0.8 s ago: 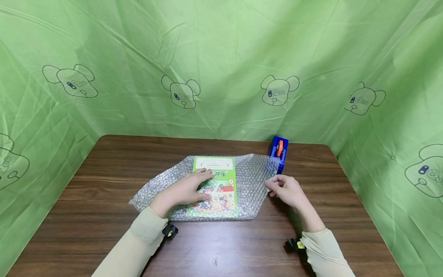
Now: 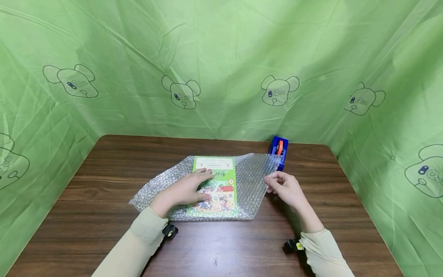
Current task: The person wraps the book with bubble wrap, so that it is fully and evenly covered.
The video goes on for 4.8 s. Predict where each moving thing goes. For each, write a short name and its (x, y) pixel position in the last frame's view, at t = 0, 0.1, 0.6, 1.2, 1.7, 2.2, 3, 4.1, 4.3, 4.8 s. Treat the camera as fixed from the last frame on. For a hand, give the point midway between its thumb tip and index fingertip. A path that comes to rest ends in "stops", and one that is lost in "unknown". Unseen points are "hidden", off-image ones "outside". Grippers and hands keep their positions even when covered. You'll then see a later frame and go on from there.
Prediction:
clear bubble wrap sheet: (208, 188) (208, 188) (207, 188) (205, 188) (201, 188) (197, 188) stops
right hand: (266, 181) (265, 180) (260, 179) (254, 177) (244, 177) (230, 177) (216, 183) (222, 173) (222, 173) (228, 178)

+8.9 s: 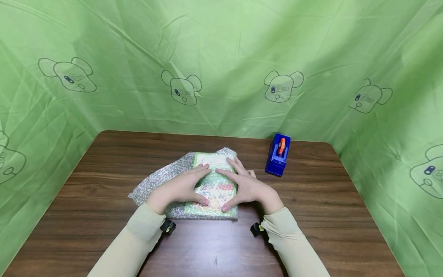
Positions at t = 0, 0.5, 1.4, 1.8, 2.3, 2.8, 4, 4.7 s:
left hand: (208, 186) (208, 186) (206, 185) (173, 171) (152, 163) (153, 173) (166, 166) (158, 177)

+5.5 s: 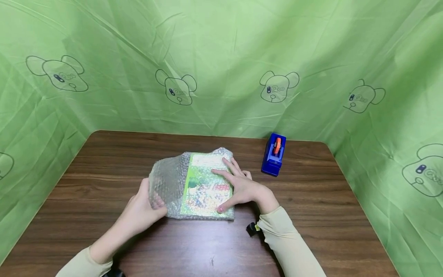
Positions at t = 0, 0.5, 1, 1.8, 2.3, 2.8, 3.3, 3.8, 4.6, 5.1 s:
clear bubble wrap sheet: (193, 185) (208, 185) stops
left hand: (158, 199) (188, 196) (201, 200) (208, 206) (209, 209) (211, 212) (207, 210) (197, 189) (198, 189) (199, 193)

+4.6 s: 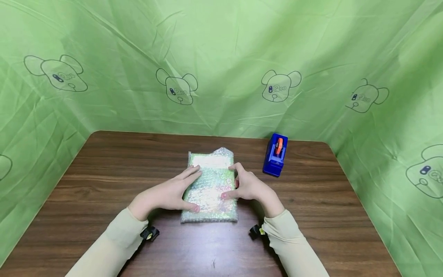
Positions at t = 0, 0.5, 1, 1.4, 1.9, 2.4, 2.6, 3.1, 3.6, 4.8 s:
right hand: (224, 182) (225, 183) (224, 183) (218, 187) (216, 192) unknown

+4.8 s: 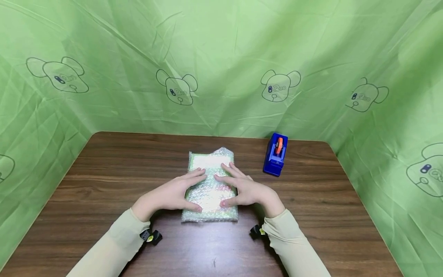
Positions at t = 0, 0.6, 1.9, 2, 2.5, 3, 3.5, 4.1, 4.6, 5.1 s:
right hand: (216, 192) (243, 168) (276, 160) (276, 159) (276, 159) (276, 156) (273, 166) (272, 172) (272, 171) (273, 176)

